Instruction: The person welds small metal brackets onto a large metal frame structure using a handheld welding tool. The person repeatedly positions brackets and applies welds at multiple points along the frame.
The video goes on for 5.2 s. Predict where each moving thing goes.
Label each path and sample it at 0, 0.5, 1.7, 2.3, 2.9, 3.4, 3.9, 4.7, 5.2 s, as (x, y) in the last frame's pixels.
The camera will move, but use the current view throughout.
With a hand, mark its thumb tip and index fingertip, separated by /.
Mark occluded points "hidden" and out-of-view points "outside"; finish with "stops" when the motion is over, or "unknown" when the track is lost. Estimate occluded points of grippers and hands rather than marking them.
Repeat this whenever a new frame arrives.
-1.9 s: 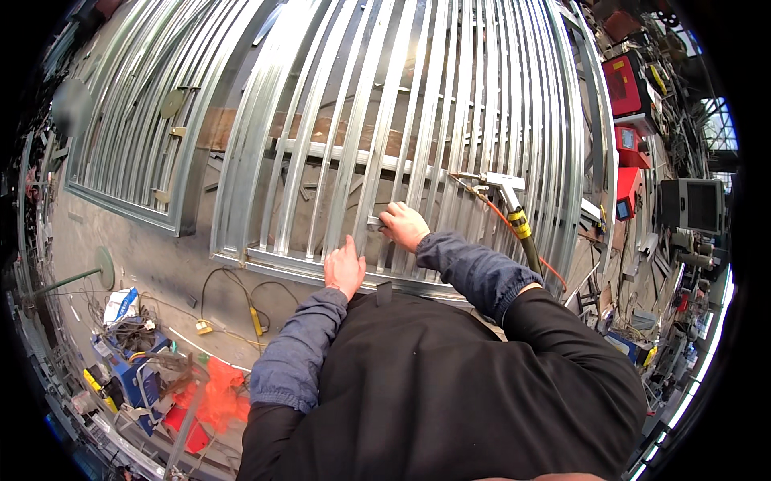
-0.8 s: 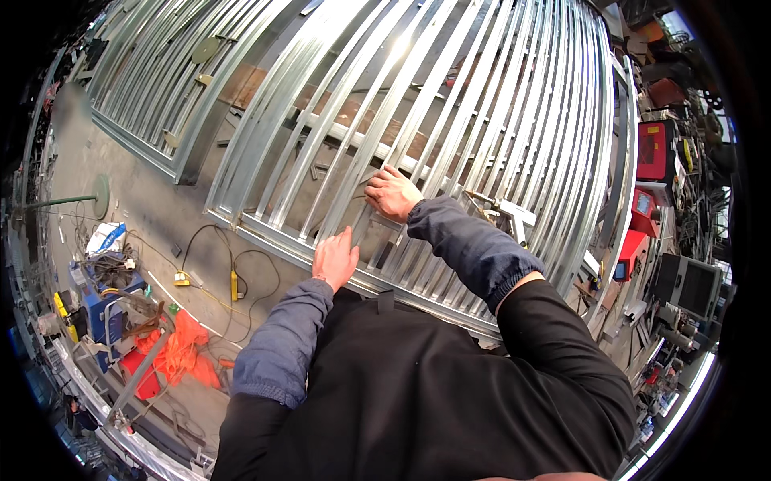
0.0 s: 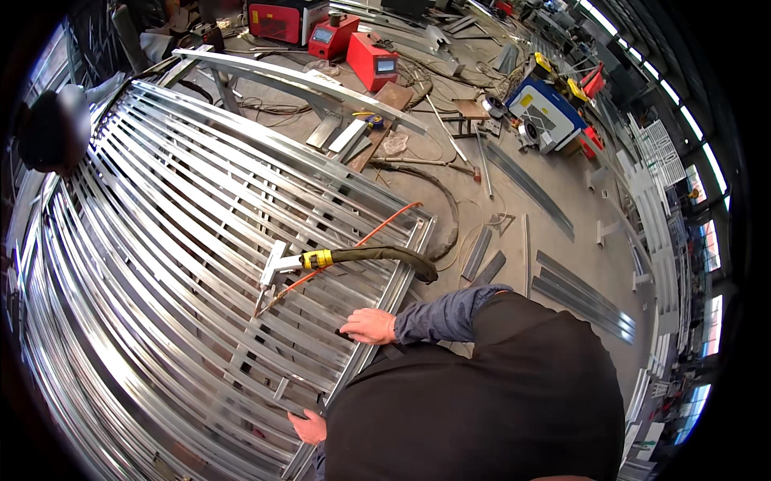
metal-handled hammer: hidden hidden (344, 150) (262, 356) (255, 400) (238, 411) (250, 395) (253, 355) (256, 349)
left hand: (305, 410)/(287, 412) (306, 406)/(289, 411) (311, 409)/(296, 420) (310, 398)/(295, 408) (306, 393)/(292, 403) (307, 393)/(300, 399) (307, 395)/(299, 399) (307, 398)/(297, 402) (307, 407)/(297, 403)
right hand: (353, 338)/(343, 330) (377, 208)/(375, 204) (353, 153)/(349, 151) (271, 348)/(262, 350) (254, 386)/(255, 392) (243, 401)/(237, 404) (255, 385)/(249, 386) (264, 331)/(249, 327) (294, 260)/(295, 250)

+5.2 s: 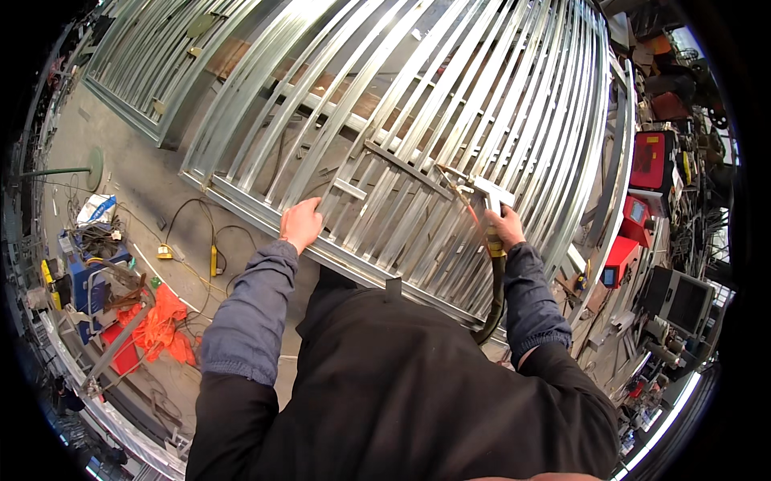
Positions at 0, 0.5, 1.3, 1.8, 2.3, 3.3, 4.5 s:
handheld welding gun with yellow-banded cable: (492, 196) (516, 225) (382, 218) (379, 217) (378, 218) (371, 213) (359, 215)
left hand: (315, 213)/(317, 199) (307, 210)/(314, 197) (310, 207)/(315, 200) (313, 206)/(317, 198) (312, 206)/(318, 196) (316, 199)/(318, 190) (323, 199)/(323, 189)
right hand: (486, 211)/(490, 209) (515, 243)/(510, 226) (385, 233)/(384, 231) (381, 229)/(378, 227) (379, 232)/(377, 227) (371, 227)/(375, 228) (360, 233)/(364, 226)

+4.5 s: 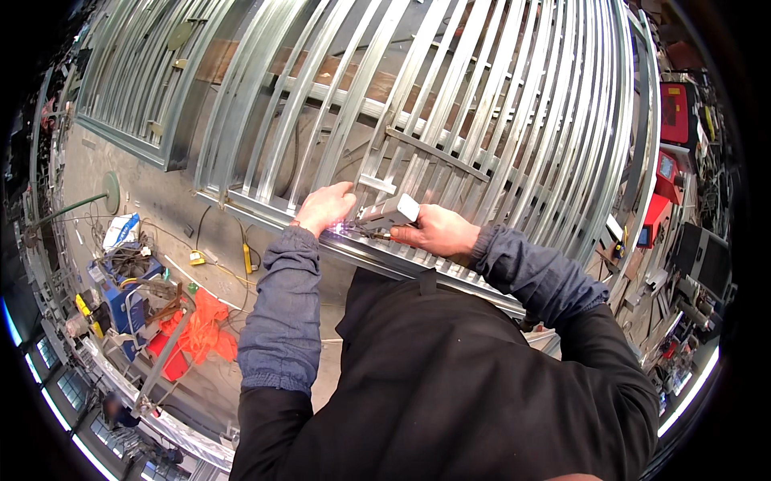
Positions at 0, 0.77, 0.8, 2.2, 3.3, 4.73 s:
handheld welding gun with yellow-banded cable: (390, 214) (415, 202) (425, 196) (539, 154) stops
small T-shaped metal spacer: (377, 184) (377, 184) (377, 184) (374, 178) (409, 214) (328, 155)
left hand: (348, 196)/(347, 184) (305, 271)/(298, 259) (309, 274)/(303, 262) (335, 208)/(321, 175) (330, 203)/(320, 168) (319, 174)/(309, 152)
right hand: (394, 235)/(396, 223) (423, 219)/(418, 212) (436, 209)/(429, 201) (387, 191)/(390, 180) (422, 215)/(421, 218) (416, 246)/(417, 243)

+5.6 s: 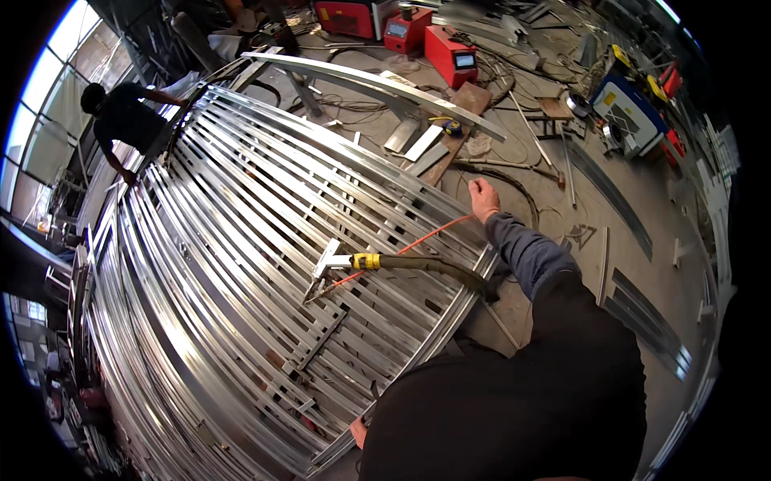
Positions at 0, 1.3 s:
right hand: (468, 182)/(470, 185) (449, 132)/(449, 120)

